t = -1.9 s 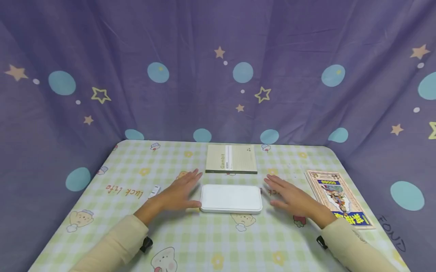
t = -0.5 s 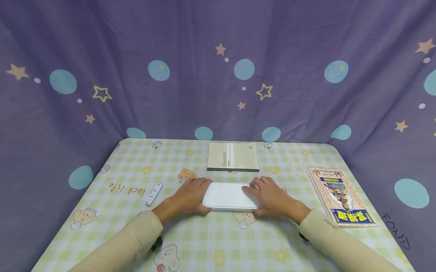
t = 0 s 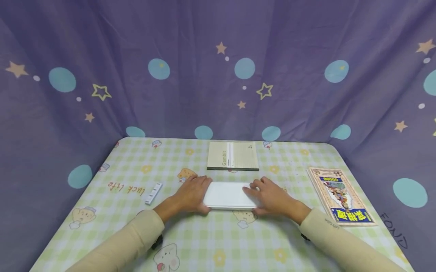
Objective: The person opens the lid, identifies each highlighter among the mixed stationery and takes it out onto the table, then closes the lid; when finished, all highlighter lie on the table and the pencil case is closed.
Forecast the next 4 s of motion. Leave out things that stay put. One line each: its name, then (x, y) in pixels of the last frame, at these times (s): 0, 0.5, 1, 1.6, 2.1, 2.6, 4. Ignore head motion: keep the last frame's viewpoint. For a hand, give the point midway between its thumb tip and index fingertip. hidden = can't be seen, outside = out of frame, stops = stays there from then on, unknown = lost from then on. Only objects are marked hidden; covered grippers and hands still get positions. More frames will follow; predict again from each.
white hinged pencil case: (232, 196) (232, 195) (232, 195) (233, 194) (232, 187) stops
right hand: (243, 199) (244, 198) (247, 194) (248, 182) (247, 165) (246, 161) (238, 185)

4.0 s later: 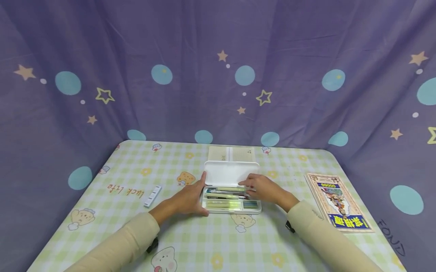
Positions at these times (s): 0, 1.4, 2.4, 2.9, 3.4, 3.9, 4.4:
pale yellow highlighter: (232, 189) (236, 187) (252, 183) (261, 185) (273, 184) (279, 188) (279, 189)
right hand: (237, 189) (240, 189) (257, 186) (266, 188) (279, 186) (286, 188) (285, 191)

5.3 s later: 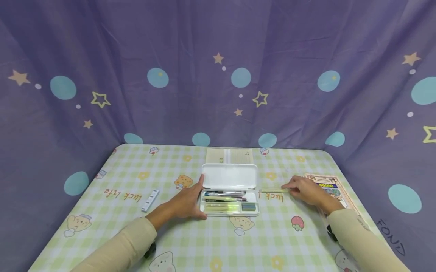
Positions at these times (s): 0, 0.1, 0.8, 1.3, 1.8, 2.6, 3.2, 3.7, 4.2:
pale yellow highlighter: (221, 198) (221, 198) (221, 198) (221, 198) (221, 198) (221, 198) (221, 200) (222, 195) (229, 192)
right hand: (281, 190) (281, 189) (267, 190) (243, 191) (230, 194) (224, 201) (224, 200) (227, 196) (236, 194)

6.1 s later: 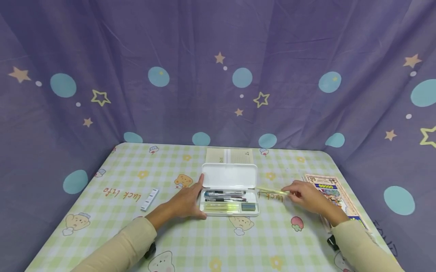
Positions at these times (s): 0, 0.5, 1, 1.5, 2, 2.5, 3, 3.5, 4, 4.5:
right hand: (280, 193) (283, 196) (282, 196) (283, 195) (281, 193) (267, 192) (251, 195) (236, 201) (229, 206) (228, 208)

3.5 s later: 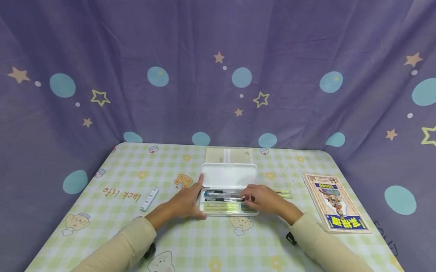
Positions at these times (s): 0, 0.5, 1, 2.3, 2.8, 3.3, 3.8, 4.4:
pale yellow highlighter: (221, 204) (221, 204) (222, 204) (223, 205) (229, 203) (243, 198) (253, 193) (265, 190)
right hand: (236, 201) (229, 206) (228, 208) (232, 205) (238, 201) (250, 198) (260, 193) (271, 190)

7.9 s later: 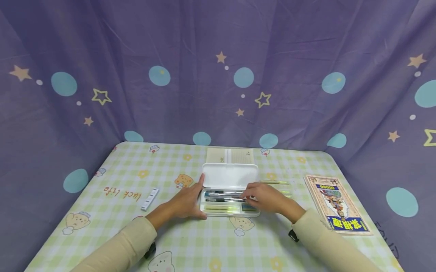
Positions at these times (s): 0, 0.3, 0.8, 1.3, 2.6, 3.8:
pale yellow highlighter: (223, 208) (223, 208) (222, 207) (223, 208) (224, 207) (245, 196)
right hand: (238, 200) (233, 206) (228, 209) (229, 210) (229, 206) (249, 196)

